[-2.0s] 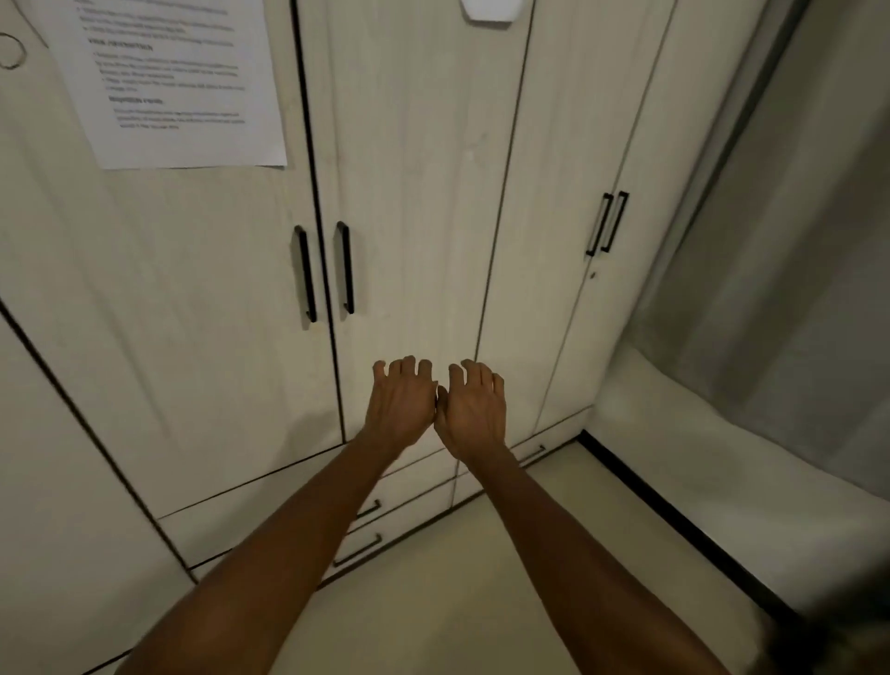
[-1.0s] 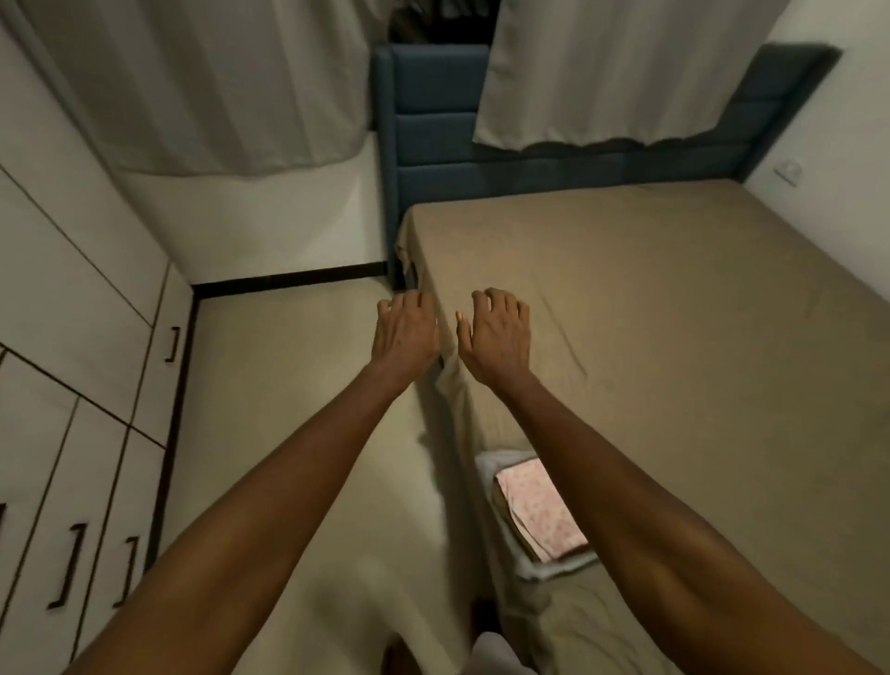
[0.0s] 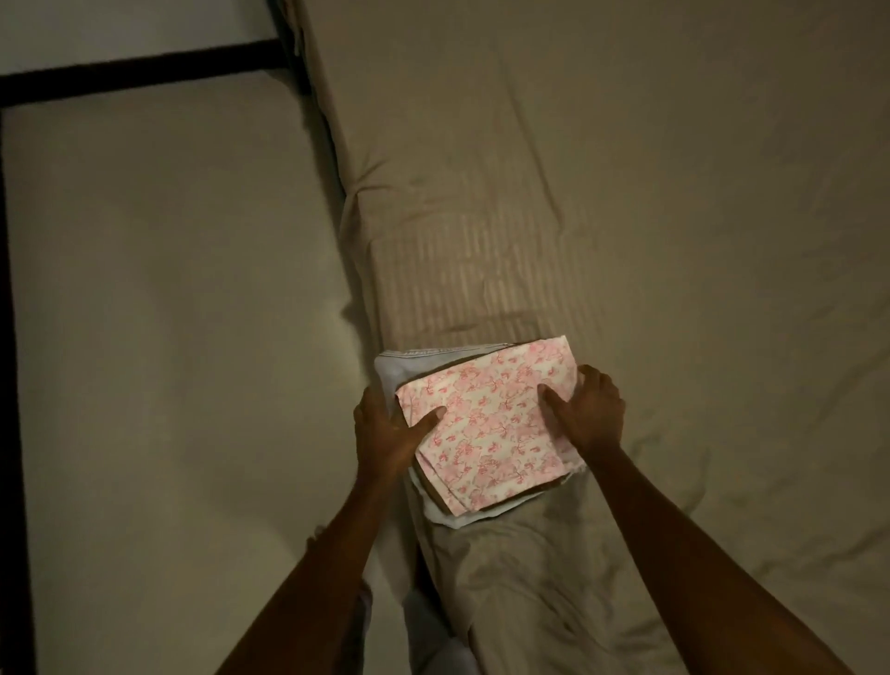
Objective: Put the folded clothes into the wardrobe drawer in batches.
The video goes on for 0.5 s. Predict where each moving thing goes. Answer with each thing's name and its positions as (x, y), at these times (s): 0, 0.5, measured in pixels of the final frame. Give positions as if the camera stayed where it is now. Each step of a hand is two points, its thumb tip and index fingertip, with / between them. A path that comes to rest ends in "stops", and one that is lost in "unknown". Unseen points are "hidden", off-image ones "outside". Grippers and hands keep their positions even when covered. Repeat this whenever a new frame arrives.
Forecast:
left hand: (447, 411)/(375, 389) (447, 422)/(423, 418)
right hand: (540, 387)/(576, 379) (542, 394)/(537, 394)

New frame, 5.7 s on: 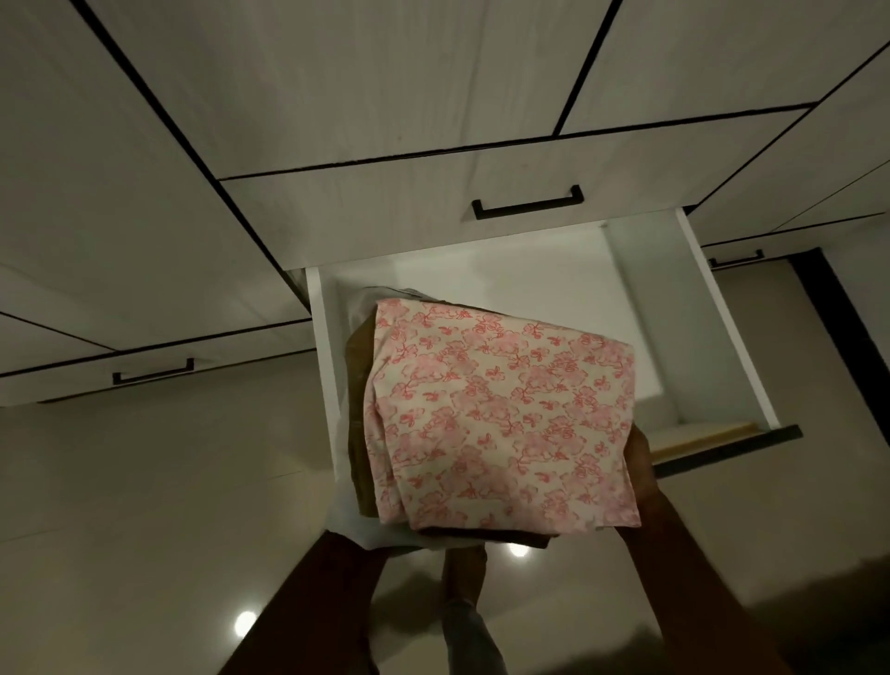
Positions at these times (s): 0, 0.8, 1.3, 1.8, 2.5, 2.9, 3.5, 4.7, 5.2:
white wardrobe drawer with black handle: (654, 404) (654, 404) (654, 404) (654, 404) (654, 404) (654, 404) (583, 516) (552, 431) (522, 342)

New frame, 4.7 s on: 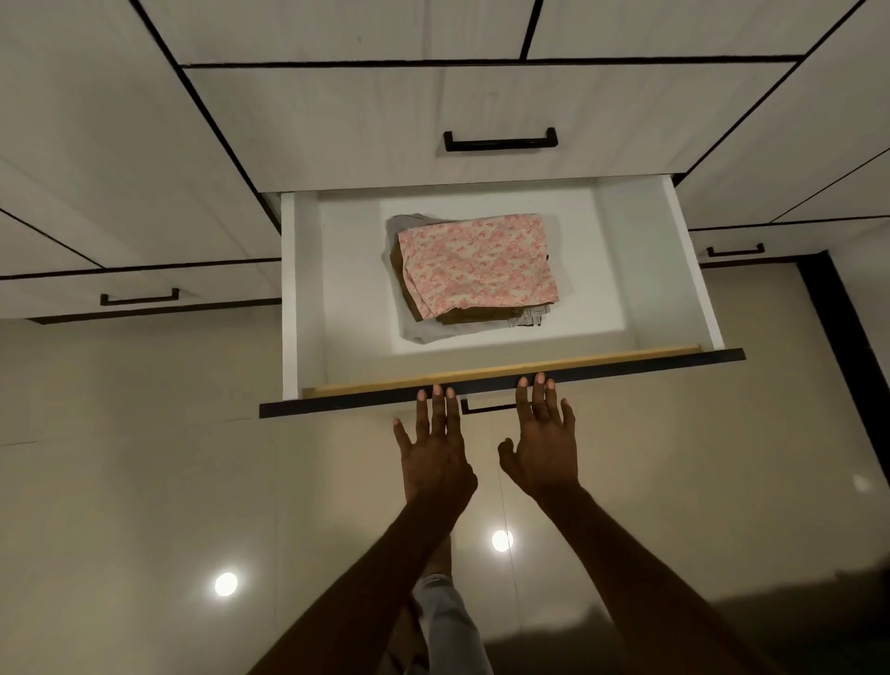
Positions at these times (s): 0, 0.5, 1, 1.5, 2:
white wardrobe drawer with black handle: (498, 367) (484, 293) (470, 221) (466, 218) (465, 215)
left hand: (462, 457)/(445, 390) (462, 356)/(433, 291) (444, 267)/(421, 200) (436, 263)/(419, 193) (423, 261)/(415, 197)
right hand: (501, 450)/(526, 389) (486, 343)/(510, 290) (467, 245)/(494, 193) (465, 240)/(493, 184) (476, 243)/(492, 194)

